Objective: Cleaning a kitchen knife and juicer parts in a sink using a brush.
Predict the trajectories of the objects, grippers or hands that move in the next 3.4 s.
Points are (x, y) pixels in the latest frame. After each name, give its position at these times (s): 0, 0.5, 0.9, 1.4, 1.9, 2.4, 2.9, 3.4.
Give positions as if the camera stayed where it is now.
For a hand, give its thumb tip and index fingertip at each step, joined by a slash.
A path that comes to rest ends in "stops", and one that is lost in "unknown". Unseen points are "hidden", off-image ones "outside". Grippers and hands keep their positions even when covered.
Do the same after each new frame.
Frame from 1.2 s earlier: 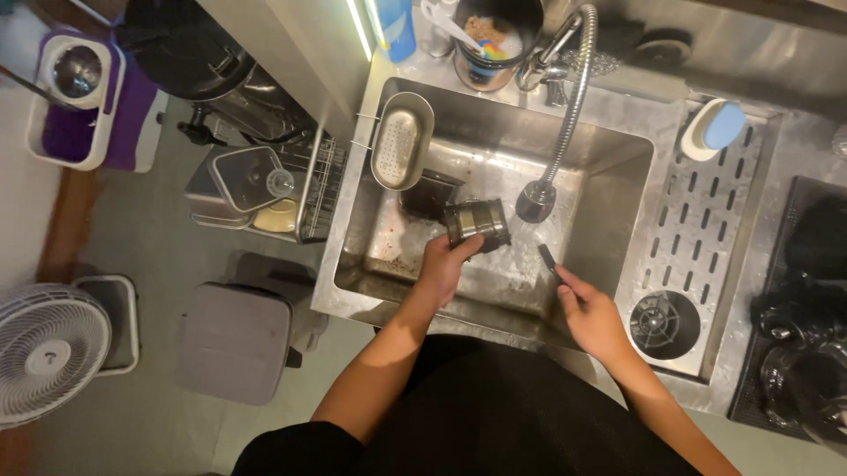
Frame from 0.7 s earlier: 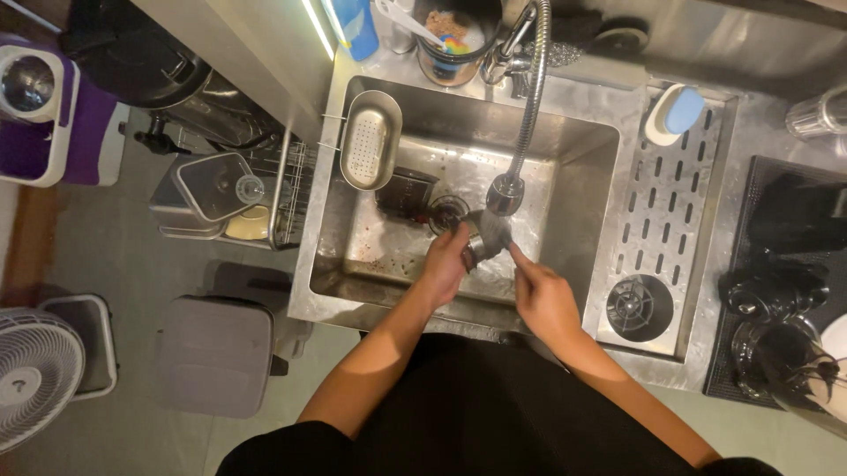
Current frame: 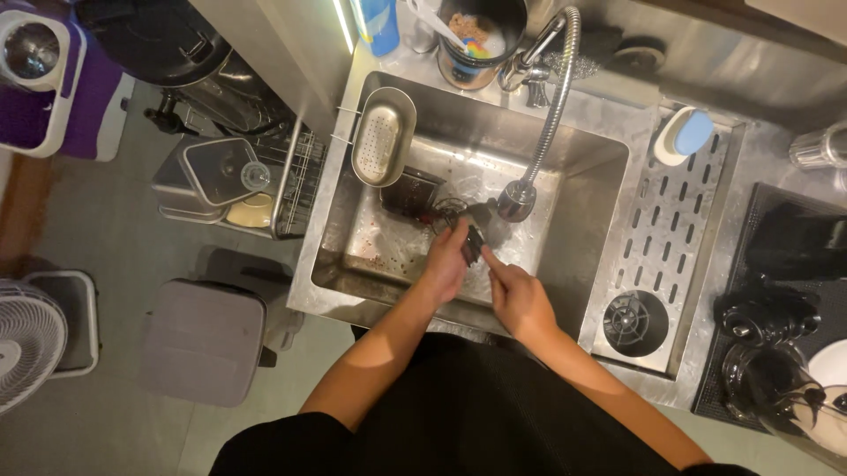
dark cylindrical juicer strainer: (479, 230) (494, 222) (496, 241) (496, 239) (484, 237) (497, 242) (488, 229) (495, 235)
small black cleaning brush: (479, 245) (565, 270) (542, 262) (513, 252) (510, 243) (537, 238) (540, 254) (533, 241)
left hand: (459, 219)/(476, 220) (492, 218)/(498, 218) (470, 215)/(491, 221) (492, 238)/(502, 251) (502, 273)/(499, 264) (501, 282)/(498, 267) (491, 235)/(481, 226) (499, 247)/(488, 234)
right hand: (496, 277)/(489, 247) (568, 299)/(575, 273) (549, 293)/(552, 266) (518, 281)/(516, 249) (522, 265)/(516, 240) (538, 262)/(535, 239) (543, 284)/(543, 257) (534, 269)/(530, 245)

